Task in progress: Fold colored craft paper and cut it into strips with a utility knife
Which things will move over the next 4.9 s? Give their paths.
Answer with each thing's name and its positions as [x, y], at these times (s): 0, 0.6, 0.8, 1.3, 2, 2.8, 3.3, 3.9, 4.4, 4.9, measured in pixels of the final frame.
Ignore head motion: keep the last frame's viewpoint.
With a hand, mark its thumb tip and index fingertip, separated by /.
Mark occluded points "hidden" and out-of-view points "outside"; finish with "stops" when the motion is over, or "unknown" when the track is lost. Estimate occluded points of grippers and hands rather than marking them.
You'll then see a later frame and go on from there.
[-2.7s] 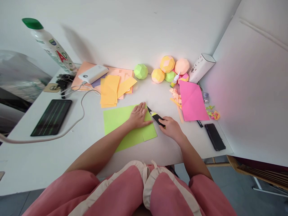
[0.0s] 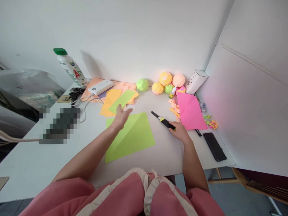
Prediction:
large green paper sheet: [129, 136] [149, 132] [146, 126] [144, 124] [144, 125] [144, 124] [146, 123] [146, 122] [145, 121] [143, 120]
black and yellow utility knife: [165, 122] [176, 118] [179, 121] stops
left hand: [132, 108]/[124, 104] [150, 148]/[157, 147] [143, 142]/[146, 143] [139, 143]/[142, 141] [138, 141]/[139, 143] [139, 141]/[138, 143] [134, 135]/[130, 138] [134, 133]/[131, 137] [140, 148]/[143, 139] [144, 153]/[139, 137]
right hand: [171, 128]/[167, 122] [172, 123]/[169, 121] [158, 132]/[156, 132] [152, 142]/[148, 141] [150, 145]/[149, 140] [151, 143]/[153, 143] [155, 140]/[158, 142] [146, 136]/[144, 134] [143, 136]/[141, 138] [138, 134]/[136, 134]

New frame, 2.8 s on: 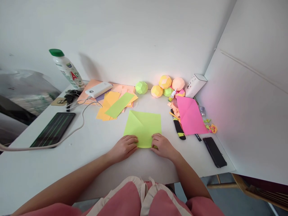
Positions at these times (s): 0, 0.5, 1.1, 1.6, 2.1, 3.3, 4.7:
left hand: [137, 146]/[136, 149] [132, 140]/[128, 144] [132, 138]/[129, 142] [138, 154]/[141, 144] [143, 160]/[137, 142] stops
right hand: [150, 149]/[152, 148] [154, 145]/[157, 147] [144, 141]/[142, 139] [141, 141]/[140, 143] [136, 139]/[134, 139] [137, 141]/[136, 142] [138, 140]/[134, 141]

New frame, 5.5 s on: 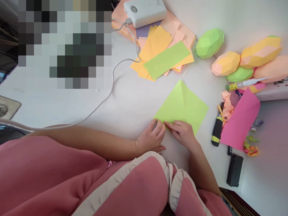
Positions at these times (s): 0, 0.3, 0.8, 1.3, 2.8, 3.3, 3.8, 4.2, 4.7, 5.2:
large green paper sheet: [181, 107] [181, 107] [181, 107] [181, 107] [180, 113] [182, 113] [183, 113] [183, 113] [182, 113] [185, 118]
left hand: [167, 147]/[166, 126] [166, 147]/[165, 126] [165, 146]/[165, 126] [165, 147]/[166, 126] [156, 151]/[168, 131] [158, 152]/[169, 131] [155, 143]/[155, 123] [155, 142]/[157, 123] [156, 142]/[150, 123] [168, 138]/[155, 138]
right hand: [171, 126]/[164, 123] [171, 125]/[164, 123] [170, 126]/[164, 123] [170, 126]/[163, 123] [181, 135]/[182, 140] [175, 140]/[172, 137] [171, 136]/[166, 131] [165, 131]/[159, 125] [179, 140]/[171, 134] [191, 147]/[190, 142]

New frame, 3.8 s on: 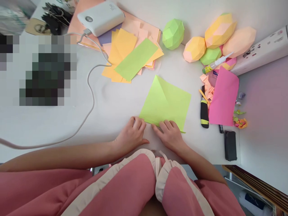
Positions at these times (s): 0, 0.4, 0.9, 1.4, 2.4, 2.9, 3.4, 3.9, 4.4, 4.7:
left hand: [147, 140]/[142, 121] [147, 139]/[144, 120] [148, 139]/[137, 123] [155, 132]/[143, 135] [160, 146]/[170, 132] unknown
right hand: [160, 129]/[154, 126] [153, 126]/[146, 122] [169, 131]/[160, 128] [180, 133]/[180, 130] [178, 131]/[181, 137] [179, 132]/[183, 135] [180, 131]/[181, 136] [181, 131]/[181, 136] [181, 131]/[182, 136] [178, 131]/[184, 130]

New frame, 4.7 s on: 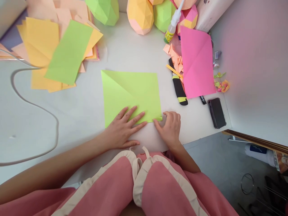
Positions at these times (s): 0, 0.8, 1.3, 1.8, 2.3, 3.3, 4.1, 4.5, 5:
left hand: [140, 144]/[147, 123] [140, 143]/[147, 123] [129, 131]/[131, 126] [134, 135]/[135, 125] [134, 135]/[132, 126] [129, 136]/[124, 130] [123, 135]/[117, 138] [96, 134]/[106, 132] [102, 132]/[105, 136]
right hand: [156, 118]/[163, 114] [167, 117]/[170, 109] [151, 122]/[151, 123] [138, 122]/[148, 123] [149, 123]/[159, 126] [135, 123]/[142, 126] [168, 114]/[171, 119] [127, 125]/[122, 124] [123, 123]/[114, 123]

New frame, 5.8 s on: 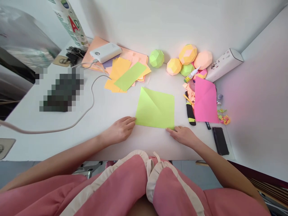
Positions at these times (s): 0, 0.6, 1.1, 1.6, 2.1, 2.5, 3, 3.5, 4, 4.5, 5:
large green paper sheet: [156, 109] [156, 109] [141, 115] [140, 112] stops
black and yellow utility knife: [190, 111] [190, 111] [190, 111] [190, 111] [189, 128] [177, 155] [177, 155] [177, 156] [176, 159] [174, 154] [174, 152]
right hand: [174, 133]/[167, 130] [179, 133]/[176, 128] [165, 116]/[162, 110] [190, 118]/[191, 114] [194, 137]/[191, 127] [187, 169]/[182, 159] [186, 169]/[182, 159] [186, 171]/[181, 160] [183, 173]/[178, 162] [181, 169]/[177, 158] [181, 166]/[177, 155]

